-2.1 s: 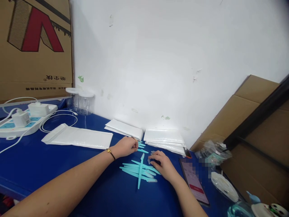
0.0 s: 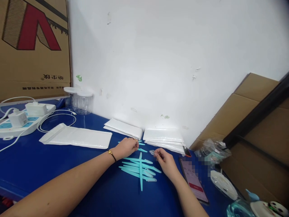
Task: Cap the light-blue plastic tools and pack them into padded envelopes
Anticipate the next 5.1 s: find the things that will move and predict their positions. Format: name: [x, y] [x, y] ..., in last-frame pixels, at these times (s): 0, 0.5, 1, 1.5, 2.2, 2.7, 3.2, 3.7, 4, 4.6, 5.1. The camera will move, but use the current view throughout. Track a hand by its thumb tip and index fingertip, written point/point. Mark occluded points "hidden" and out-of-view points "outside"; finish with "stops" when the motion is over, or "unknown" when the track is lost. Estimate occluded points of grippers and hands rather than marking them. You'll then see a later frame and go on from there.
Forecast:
light-blue plastic tool: [140, 149] [141, 151] [142, 157] [141, 155] [141, 155] [141, 155] hidden hidden hidden hidden hidden
light-blue plastic tool: hidden hidden hidden [136, 146] [143, 149] [143, 150] [145, 152] [145, 152] [145, 152] hidden hidden
light-blue plastic tool: hidden hidden hidden hidden hidden hidden hidden [137, 142] [141, 145] [141, 149] [142, 150]
clear plastic cap: hidden hidden hidden [159, 156] [154, 152] [152, 153] hidden hidden hidden hidden hidden
left hand: [136, 148]/[137, 150] [138, 150]/[139, 151] [139, 151]/[140, 150] [133, 146]/[132, 146] [138, 148]/[138, 149] [139, 150]/[139, 151] [131, 145]/[132, 143] [134, 141]/[132, 142] [139, 142]/[138, 147] [140, 144]/[137, 150] [140, 145]/[138, 150]
right hand: [156, 154]/[156, 156] [155, 154]/[154, 157] [160, 152]/[158, 152] [162, 157]/[160, 160] [157, 154]/[157, 157] [156, 155]/[155, 157] [158, 157]/[153, 152] [159, 153]/[158, 155] [158, 152]/[157, 151] [157, 154]/[156, 154] [157, 154]/[156, 153]

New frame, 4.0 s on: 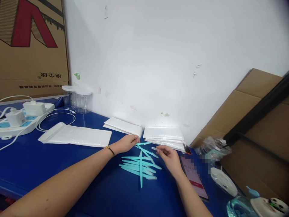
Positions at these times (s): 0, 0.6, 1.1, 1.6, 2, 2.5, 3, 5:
bunch of light-blue plastic tools: [140, 166] [140, 166] [140, 166] [140, 166] [140, 166] [140, 166] [143, 165] [168, 158]
light-blue plastic tool: [141, 143] [141, 147] [142, 148] [142, 148] [141, 147] [144, 151] hidden hidden
left hand: [139, 140]/[138, 145] [140, 143]/[137, 148] [140, 143]/[138, 148] [141, 144]/[139, 149] [140, 142]/[138, 148] [143, 146]/[141, 151] [137, 177]/[147, 149] [130, 182]/[143, 153]
right hand: [158, 150]/[157, 149] [157, 152]/[156, 152] [157, 152]/[156, 151] [157, 152]/[156, 152] [159, 151]/[158, 151] [155, 154]/[154, 155] [149, 162]/[151, 148] [165, 148]/[165, 158]

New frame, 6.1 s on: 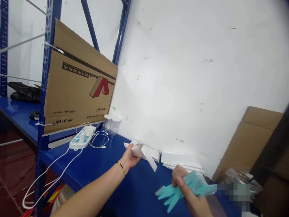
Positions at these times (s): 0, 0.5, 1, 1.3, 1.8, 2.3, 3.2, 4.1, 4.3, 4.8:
white padded envelope: [144, 154] [154, 166] [159, 167] [159, 166] [160, 158] [159, 158] [179, 157] stops
white padded envelope: [149, 149] [149, 149] [149, 149] [149, 149] [149, 149] [149, 149] [149, 149] [154, 163] [156, 163] [159, 156]
bunch of light-blue plastic tools: [185, 190] [187, 167] [174, 159] [167, 159] hidden hidden hidden hidden hidden hidden
left hand: [135, 145]/[137, 147] [146, 158]/[149, 161] [153, 164]/[160, 169] [150, 165]/[157, 170] [143, 160]/[148, 171] [149, 161]/[152, 161] [139, 148]/[140, 152] [149, 148]/[142, 141] [153, 146]/[143, 137] [163, 139]/[151, 127]
right hand: [177, 176]/[176, 187] [176, 157]/[174, 165] [159, 158]/[161, 159] [157, 162]/[158, 154] [171, 146]/[168, 141] [178, 149]/[175, 137] [172, 149]/[173, 147] [166, 191]/[169, 168] [166, 195]/[169, 168] [166, 187]/[164, 173]

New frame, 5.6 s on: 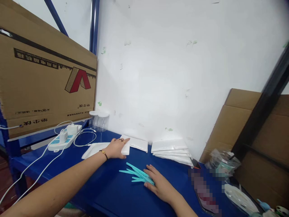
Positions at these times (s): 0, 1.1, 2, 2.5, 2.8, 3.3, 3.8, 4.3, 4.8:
bunch of light-blue plastic tools: [140, 175] [144, 170] stops
light-blue plastic tool: hidden [144, 153] [139, 147] [140, 143] stops
light-blue plastic tool: hidden hidden hidden hidden hidden [147, 171] [148, 169] [148, 162] [147, 161]
left hand: [125, 158]/[130, 138] [143, 162]/[142, 163] [141, 159]/[142, 157] [142, 167]/[142, 166] [142, 159]/[142, 161] [143, 173]/[143, 170] [145, 168]/[144, 170] [146, 162]/[140, 164] [144, 172]/[143, 171]
right hand: [146, 184]/[144, 170] [154, 168]/[150, 161] [159, 162]/[157, 163] [153, 166]/[151, 168] [158, 165]/[157, 167] [159, 176]/[156, 174] [159, 175]/[156, 175] [162, 169]/[160, 169] [151, 170]/[150, 169]

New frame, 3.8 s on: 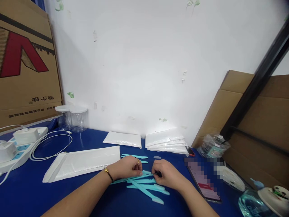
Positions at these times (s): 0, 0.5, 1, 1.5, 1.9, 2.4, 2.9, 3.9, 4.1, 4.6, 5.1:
light-blue plastic tool: [144, 172] [144, 164] [143, 162] hidden hidden hidden hidden hidden hidden hidden hidden
light-blue plastic tool: hidden [138, 171] [143, 175] [145, 170] [140, 161] hidden hidden hidden hidden hidden hidden
light-blue plastic tool: hidden [132, 177] [132, 177] [132, 177] [132, 177] [140, 171] [134, 165] hidden hidden hidden hidden
light-blue plastic tool: hidden [144, 181] [144, 181] [144, 181] [144, 181] [144, 181] [144, 181] [147, 167] [146, 165] hidden hidden
light-blue plastic tool: hidden hidden hidden hidden hidden hidden hidden [146, 180] [146, 180] [145, 179] [146, 171]
left hand: [142, 173]/[140, 174] [141, 164]/[135, 168] [140, 178]/[139, 176] [144, 169]/[142, 169] [139, 170]/[139, 162] [142, 171]/[142, 171] [140, 176]/[139, 165] [143, 167]/[140, 167] [141, 163]/[138, 164] [145, 175]/[142, 168] [140, 169]/[139, 172]
right hand: [158, 175]/[155, 177] [161, 168]/[159, 169] [149, 173]/[148, 171] [150, 172]/[152, 174] [155, 167]/[153, 165] [148, 173]/[148, 177] [156, 166]/[154, 162] [152, 172]/[152, 175] [153, 169]/[155, 175] [157, 181]/[157, 177] [155, 174]/[156, 174]

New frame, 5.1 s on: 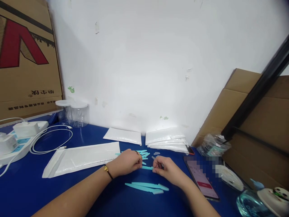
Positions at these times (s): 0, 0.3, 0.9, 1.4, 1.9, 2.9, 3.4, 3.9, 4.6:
light-blue plastic tool: [145, 168] [137, 161] hidden hidden hidden hidden hidden hidden hidden
light-blue plastic tool: [150, 185] [150, 185] [147, 173] [139, 157] hidden hidden hidden hidden hidden
light-blue plastic tool: [144, 189] [144, 189] [144, 189] [144, 189] [149, 177] hidden hidden hidden hidden
light-blue plastic tool: hidden hidden hidden hidden hidden hidden [144, 158] [146, 164] [138, 181]
clear plastic cap: hidden hidden hidden hidden hidden [154, 158] [155, 158] [152, 163] [150, 173]
left hand: [140, 166]/[139, 168] [136, 154]/[134, 156] [144, 177]/[144, 174] [136, 157]/[137, 154] [141, 179]/[141, 179] [138, 157]/[137, 161] [140, 159]/[138, 161] [142, 165]/[141, 167] [135, 159]/[133, 161]
right hand: [155, 171]/[155, 171] [160, 162]/[161, 163] [158, 176]/[158, 176] [160, 167]/[160, 164] [154, 180]/[152, 181] [157, 167]/[156, 168] [157, 160]/[159, 160] [153, 166]/[154, 165] [162, 166]/[161, 167]

